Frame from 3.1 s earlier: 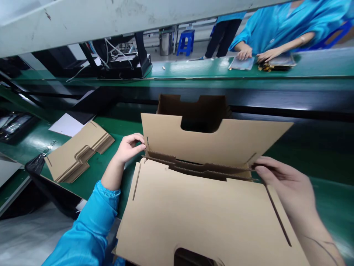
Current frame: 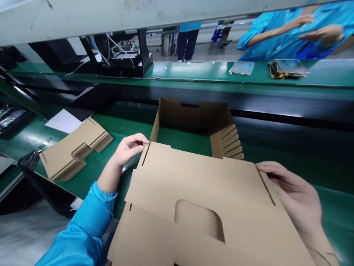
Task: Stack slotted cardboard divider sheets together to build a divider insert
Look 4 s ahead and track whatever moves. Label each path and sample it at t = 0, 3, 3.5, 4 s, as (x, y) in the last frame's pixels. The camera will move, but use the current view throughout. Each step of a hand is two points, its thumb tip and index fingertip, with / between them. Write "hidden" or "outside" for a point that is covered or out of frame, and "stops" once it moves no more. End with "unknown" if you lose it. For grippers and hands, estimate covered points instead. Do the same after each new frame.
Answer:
slotted cardboard divider sheet: (202, 188) hidden (193, 164) (193, 164)
slotted cardboard divider sheet: (185, 244) (203, 190) (207, 145) (209, 142)
left hand: (144, 147)/(147, 145) (143, 153)/(147, 145) (150, 140)/(147, 140) (149, 139)/(147, 140)

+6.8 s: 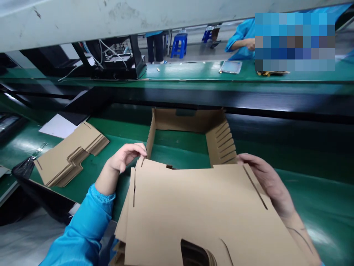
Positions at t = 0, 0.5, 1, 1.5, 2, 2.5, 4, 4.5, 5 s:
slotted cardboard divider sheet: (202, 207) (193, 190) (202, 157) (205, 157) (199, 161) (191, 157) hidden (187, 170) (187, 170)
slotted cardboard divider sheet: hidden hidden (194, 212) (194, 212) (194, 212) (194, 212) (190, 191) (200, 145) (198, 150)
left hand: (124, 170)/(144, 156) (137, 144)/(141, 147) (141, 157)/(139, 155) (143, 156)/(141, 152) (140, 154)/(138, 151) (140, 153)/(137, 149) (139, 154)/(140, 150) (141, 146)/(139, 148) (142, 148)/(139, 147)

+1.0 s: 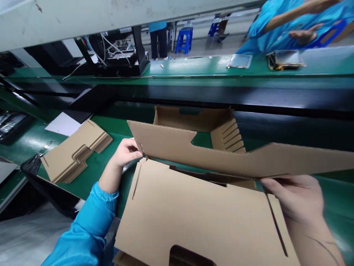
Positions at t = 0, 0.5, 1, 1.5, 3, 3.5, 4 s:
slotted cardboard divider sheet: (207, 157) (211, 157) (205, 160) (195, 156) hidden (192, 170) (192, 170)
slotted cardboard divider sheet: (199, 214) (199, 214) (199, 214) (199, 214) (196, 191) (206, 144) (203, 149)
left hand: (144, 156)/(142, 153) (146, 154)/(145, 151) (143, 153)/(141, 149) (143, 152)/(140, 148) (142, 153)/(143, 149) (145, 144)/(142, 146) (145, 146)/(143, 145)
right hand: (252, 176)/(258, 173) (254, 172)/(260, 168) (250, 174)/(256, 172) (249, 169)/(250, 169) (254, 175)/(250, 171) (247, 165)/(250, 165) (245, 166)/(251, 164)

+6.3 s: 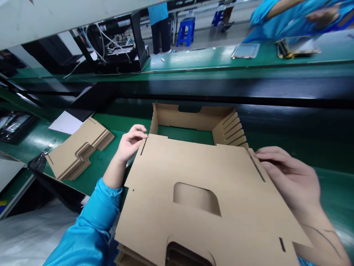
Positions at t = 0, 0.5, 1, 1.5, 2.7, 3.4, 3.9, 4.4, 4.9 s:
slotted cardboard divider sheet: (196, 174) (205, 148) (198, 149) (196, 148) (194, 147) (195, 153) stops
slotted cardboard divider sheet: (194, 225) (194, 225) (194, 225) (194, 225) (194, 225) (194, 225) (201, 173) (205, 152) (201, 135)
left hand: (147, 142)/(146, 139) (146, 141)/(145, 143) (146, 140)/(143, 140) (146, 140)/(143, 140) (147, 139)/(143, 139) (134, 169)/(152, 136) (147, 136)/(150, 138) (150, 136)/(149, 137) (150, 134)/(147, 131)
right hand: (253, 162)/(252, 159) (257, 161)/(265, 160) (250, 162)/(251, 157) (246, 160)/(249, 162) (241, 163)/(240, 162) (288, 216)/(250, 154) (266, 148)/(254, 151) (258, 154)/(251, 152) (254, 150)/(252, 150)

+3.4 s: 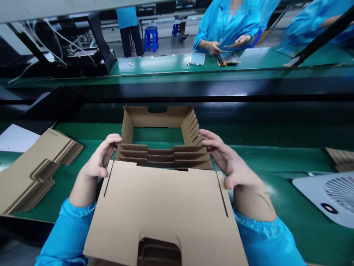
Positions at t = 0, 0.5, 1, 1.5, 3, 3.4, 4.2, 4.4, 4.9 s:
slotted cardboard divider sheet: (161, 203) (167, 169) (167, 149) (164, 134) (160, 146) hidden hidden hidden hidden
slotted cardboard divider sheet: hidden (164, 191) (164, 191) (164, 191) (164, 191) (166, 159) (167, 114) (170, 122) (164, 127)
left hand: (102, 179)/(121, 141) (115, 142)/(120, 143) (118, 142)/(119, 142) (119, 139)/(117, 137) (110, 169)/(126, 137) (119, 138)/(121, 135) (119, 131)/(120, 134) (120, 130)/(120, 133) (122, 135)/(119, 136)
right hand: (226, 188)/(201, 145) (211, 138)/(206, 141) (206, 144)/(204, 143) (205, 141)/(205, 140) (219, 169)/(205, 140) (206, 139)/(205, 134) (206, 136)/(207, 134) (205, 136)/(208, 132) (203, 136)/(205, 137)

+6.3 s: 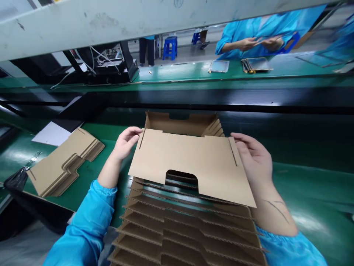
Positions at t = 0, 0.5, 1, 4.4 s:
slotted cardboard divider sheet: (185, 155) (186, 155) (190, 125) hidden
cardboard divider insert frame: (183, 203) (183, 203) (183, 203) (174, 183)
left hand: (139, 137)/(140, 132) (140, 137)/(142, 136) (143, 131)/(142, 132) (143, 159)/(148, 134)
right hand: (232, 142)/(229, 137) (234, 150)/(231, 149) unknown

